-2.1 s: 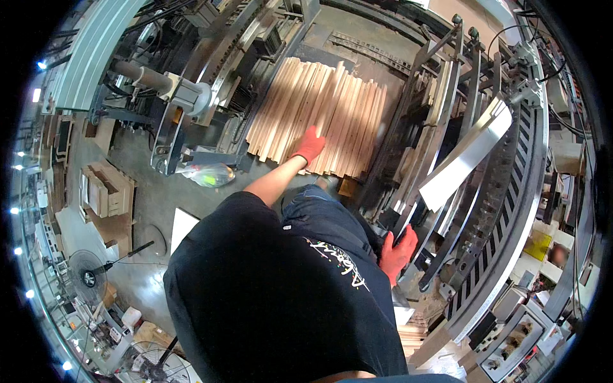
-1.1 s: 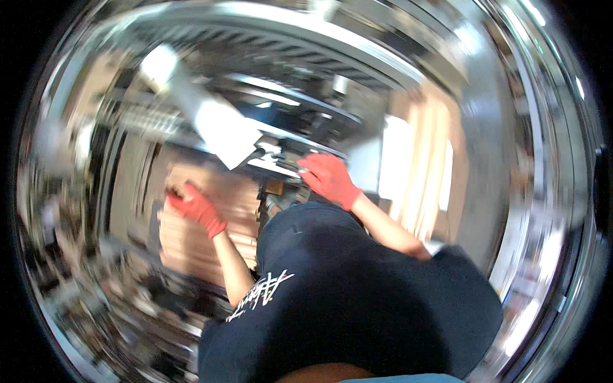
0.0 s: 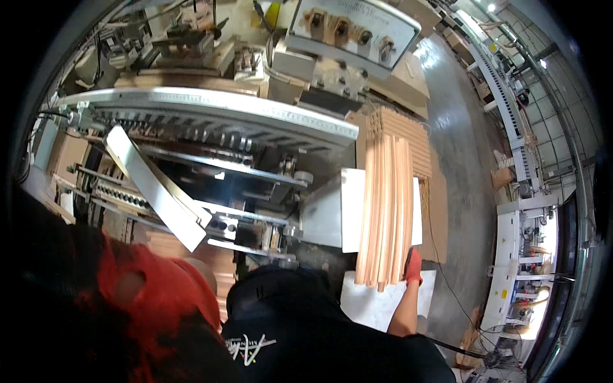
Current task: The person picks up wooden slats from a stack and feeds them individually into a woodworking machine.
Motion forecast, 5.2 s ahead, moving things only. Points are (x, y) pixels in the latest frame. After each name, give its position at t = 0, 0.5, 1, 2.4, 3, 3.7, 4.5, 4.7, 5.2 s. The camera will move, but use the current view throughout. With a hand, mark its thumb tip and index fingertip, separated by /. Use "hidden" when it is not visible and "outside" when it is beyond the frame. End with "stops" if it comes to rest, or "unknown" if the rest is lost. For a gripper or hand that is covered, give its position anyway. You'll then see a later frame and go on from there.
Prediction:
curved wooden slat: (408, 199) (407, 204) (417, 192) (190, 222) (98, 229) (179, 195) (165, 177) (149, 175) (143, 171)
long white jig: (155, 190) (155, 190) (155, 190) (155, 190) (155, 190) (155, 190) (144, 192) (135, 193) (138, 186)
left hand: (194, 378)/(61, 303) (155, 276)/(86, 190) (189, 201)/(170, 173) (193, 229)/(186, 206) (123, 204)/(105, 201) (173, 178)/(169, 177) (158, 199)/(134, 201) (149, 195)/(130, 197) (157, 192)/(136, 195)
right hand: (410, 247)/(406, 246) (405, 236)/(404, 247) (414, 242)/(418, 244) (322, 198)/(345, 205) (270, 212)/(271, 205) (253, 250)/(240, 223) (221, 216)/(214, 202) (193, 209)/(187, 192) (188, 203)/(180, 191)

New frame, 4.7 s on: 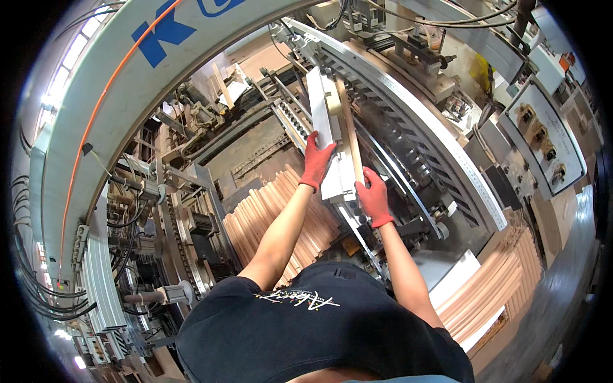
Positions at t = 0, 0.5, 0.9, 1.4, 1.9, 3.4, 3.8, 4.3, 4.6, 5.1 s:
long white jig: (327, 132) (333, 130) (340, 131) (363, 129) (379, 121) (371, 122) (375, 122) (374, 118) (373, 126) (371, 130)
left hand: (336, 144)/(320, 131) (344, 148)/(325, 134) (355, 148)/(336, 131) (353, 126)/(340, 120) (377, 115)/(357, 107) (357, 108)/(345, 112) (353, 109)/(349, 112) (353, 105)/(347, 109) (351, 109)/(346, 111) (349, 104)/(343, 110)
right hand: (360, 184)/(366, 169) (357, 177)/(360, 164) (365, 192)/(374, 185) (397, 178)/(400, 188) (424, 174)/(422, 179) (415, 181)/(421, 178) (405, 178)/(413, 179) (415, 175)/(417, 175) (412, 180)/(414, 184) (404, 196)/(410, 187)

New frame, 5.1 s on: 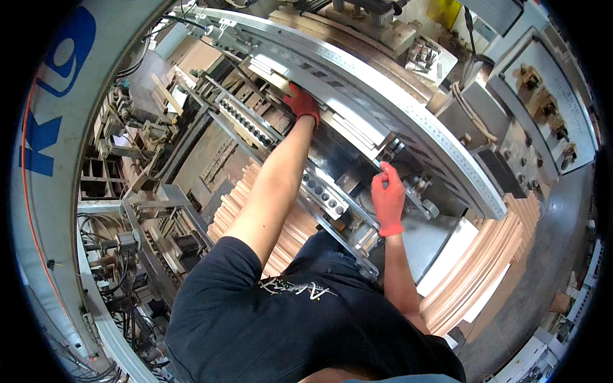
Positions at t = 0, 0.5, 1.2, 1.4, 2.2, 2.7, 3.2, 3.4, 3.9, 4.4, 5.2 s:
long white jig: (322, 103) (311, 102) (330, 104) (322, 100) (319, 86) (322, 87) (328, 87) (327, 89) (321, 90) (327, 93) (318, 100)
left hand: (289, 82)/(285, 89) (280, 80)/(284, 86) (288, 81)/(288, 88) (287, 82)/(286, 86) (288, 81)/(287, 93) (293, 80)/(291, 93) (296, 80)/(296, 91) (292, 83)/(293, 93) (292, 83)/(291, 93) (287, 83)/(286, 92) (334, 123)/(312, 115)
right hand: (377, 178)/(382, 164) (346, 208)/(352, 196) (373, 163)/(381, 151) (356, 184)/(362, 175) (338, 199)/(343, 186) (340, 199)/(345, 186) (343, 198)/(349, 185) (340, 198)/(346, 186) (341, 198)/(346, 185) (339, 197)/(340, 186) (374, 146)/(370, 146)

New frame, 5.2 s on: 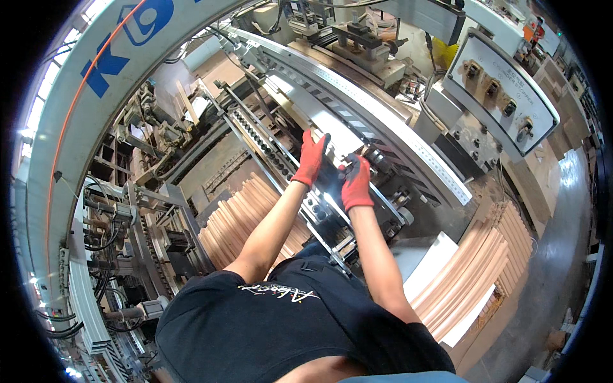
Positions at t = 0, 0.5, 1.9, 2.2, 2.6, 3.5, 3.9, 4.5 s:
curved wooden slat: hidden hidden (329, 155) (310, 155) (264, 156) (232, 225) (226, 252) (225, 267)
long white jig: (316, 115) (289, 134) (286, 133) (282, 139) stops
left hand: (326, 135)/(310, 129) (314, 159)/(283, 142) (305, 174)/(282, 154) (301, 164)/(305, 152) (274, 176)/(277, 151) (257, 235)/(257, 239) (245, 264)/(243, 266) (242, 273)/(234, 275)
right hand: (358, 155)/(355, 157) (313, 189)/(309, 193) (353, 214)/(361, 210) (354, 229)/(364, 216) (361, 227)/(365, 218) (318, 248)/(315, 230) (349, 247)/(345, 227) (354, 244)/(349, 223)

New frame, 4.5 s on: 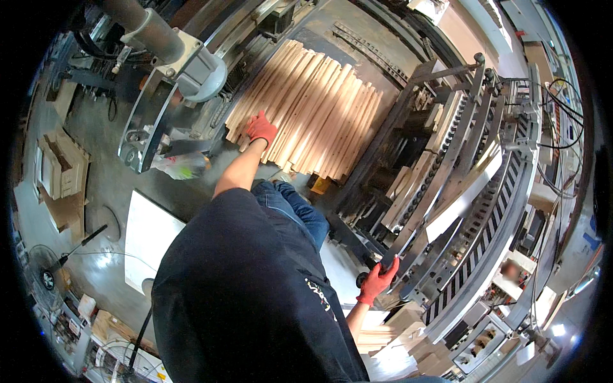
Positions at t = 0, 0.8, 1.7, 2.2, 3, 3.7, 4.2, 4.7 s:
left hand: (272, 125)/(263, 113) (377, 190)/(421, 91) (453, 261)/(508, 213) (559, 251)/(595, 208) unknown
right hand: (379, 265)/(397, 257) (373, 263)/(385, 256) (374, 255)/(384, 249) (376, 256)/(386, 250) (374, 254)/(384, 249) (378, 250)/(387, 245) (362, 240)/(369, 239) (317, 342)/(315, 341)

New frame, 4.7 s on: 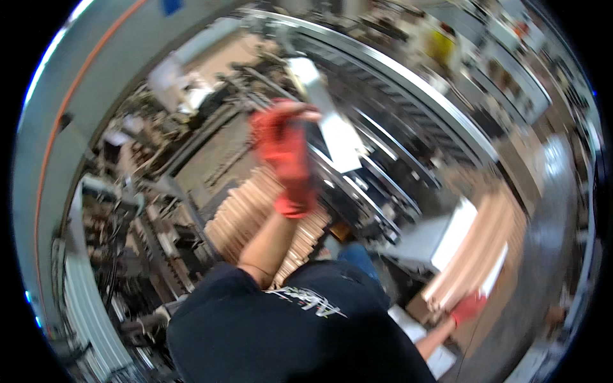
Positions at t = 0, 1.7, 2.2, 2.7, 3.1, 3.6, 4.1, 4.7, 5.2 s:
curved wooden slat: hidden (534, 176) (385, 156) (357, 135) (344, 105) (324, 99) hidden hidden hidden
long white jig: (327, 114) (327, 114) (327, 114) (327, 114) (318, 113) (314, 115) (319, 105) (342, 94) (349, 91)
left hand: (308, 137)/(301, 111) (478, 219)/(484, 172) (377, 153)/(380, 147) (343, 123)/(322, 101) (333, 130)/(307, 116) (333, 133)/(307, 120) (334, 117)/(312, 108) (334, 95)/(311, 94) (349, 85)/(326, 84)
right hand: (475, 285)/(476, 286) (447, 230)/(460, 230) (460, 197)/(467, 183) (410, 202)/(415, 186) (368, 154)/(370, 143) (344, 136)/(344, 133) (355, 144)/(361, 139) (396, 128)/(397, 133) (388, 128)/(388, 124)

